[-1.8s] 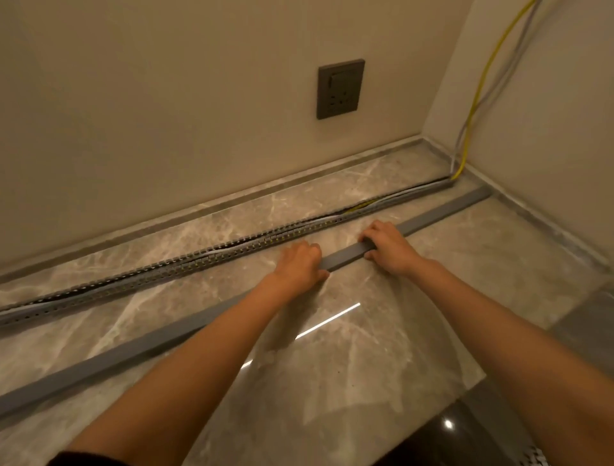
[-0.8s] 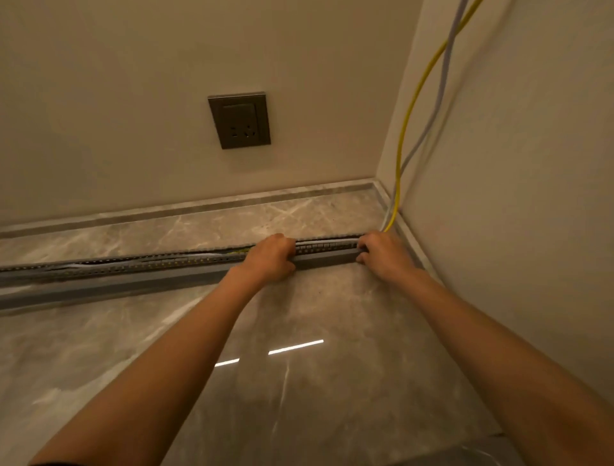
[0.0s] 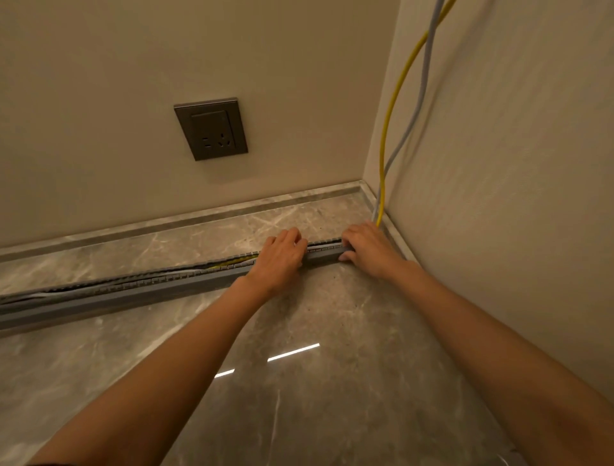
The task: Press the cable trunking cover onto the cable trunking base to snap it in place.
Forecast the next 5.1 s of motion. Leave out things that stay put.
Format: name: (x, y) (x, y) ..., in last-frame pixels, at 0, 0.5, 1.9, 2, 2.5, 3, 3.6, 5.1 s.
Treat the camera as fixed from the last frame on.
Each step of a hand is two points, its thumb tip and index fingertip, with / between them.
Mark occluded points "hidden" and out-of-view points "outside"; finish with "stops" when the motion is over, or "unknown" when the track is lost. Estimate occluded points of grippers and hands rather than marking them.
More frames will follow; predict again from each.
long gray trunking cover: (62, 309) (76, 304) (90, 302) (91, 301) (93, 299) (74, 301) (67, 304) (31, 311)
slotted gray trunking base: (62, 295) (71, 294) (79, 291) (79, 290) (82, 288) (66, 290) (68, 292) (53, 291)
left hand: (302, 255)/(304, 243) (324, 254)/(324, 231) (332, 258)/(327, 250) (332, 257)/(327, 251) (320, 265)/(312, 251) (288, 269)/(280, 254) (285, 268)/(281, 258) (208, 282)/(204, 267)
right hand: (339, 255)/(345, 247) (341, 250)/(344, 244) (353, 259)/(351, 248) (353, 259)/(350, 248) (360, 259)/(355, 248) (309, 263)/(311, 248) (305, 266)/(308, 255) (243, 275)/(250, 261)

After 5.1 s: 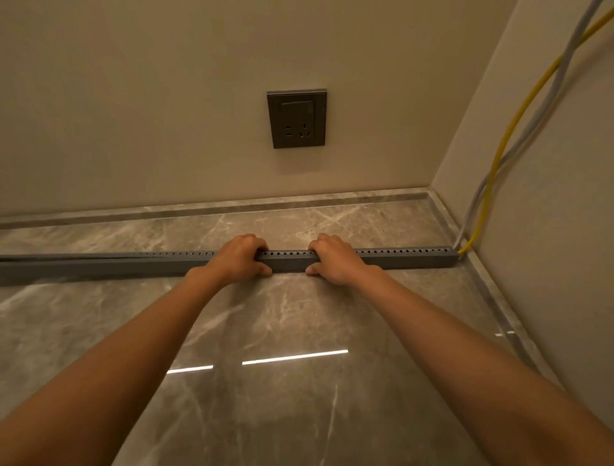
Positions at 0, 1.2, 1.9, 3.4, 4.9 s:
long gray trunking cover: (120, 269) (115, 270) (124, 270) (136, 266) (121, 268)
slotted gray trunking base: (120, 257) (117, 256) (126, 256) (137, 255) (122, 257)
left hand: (270, 268)/(266, 253) (200, 270)/(195, 254) (211, 268)/(208, 255) (134, 263)/(131, 253) (33, 274)/(42, 263)
right hand: (304, 266)/(311, 253) (213, 269)/(218, 252) (225, 267)/(230, 252) (150, 267)/(159, 254) (39, 271)/(62, 262)

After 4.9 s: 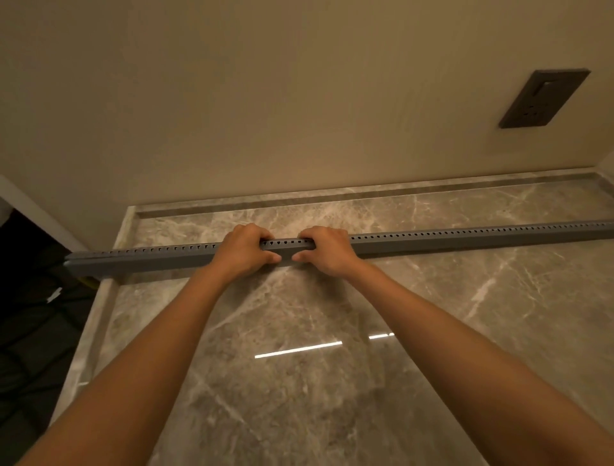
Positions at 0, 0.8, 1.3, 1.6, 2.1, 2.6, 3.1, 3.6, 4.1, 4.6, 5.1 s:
long gray trunking cover: (376, 247) (396, 246) (373, 248) (362, 248) (347, 247) (340, 250) (327, 249) (342, 249) (332, 237) (349, 233) (357, 209)
slotted gray trunking base: (376, 236) (395, 236) (373, 237) (362, 237) (347, 237) (339, 239) (327, 238) (343, 240) (330, 247) (349, 243) (358, 217)
left hand: (279, 255)/(276, 245) (240, 259)/(234, 244) (232, 253)/(227, 246) (201, 259)/(193, 250) (182, 256)/(177, 251) (129, 262)/(124, 247) (122, 262)/(119, 249) (179, 256)/(190, 244) (263, 242)/(265, 239) (409, 235)/(402, 225) (398, 211)/(397, 206)
right hand: (290, 252)/(297, 243) (278, 256)/(284, 250) (246, 259)/(248, 249) (239, 264)/(249, 250) (196, 259)/(198, 248) (162, 265)/(170, 257) (140, 267)/(144, 263) (245, 253)/(237, 237) (336, 241)/(336, 233) (485, 229)/(473, 217) (488, 209)/(476, 184)

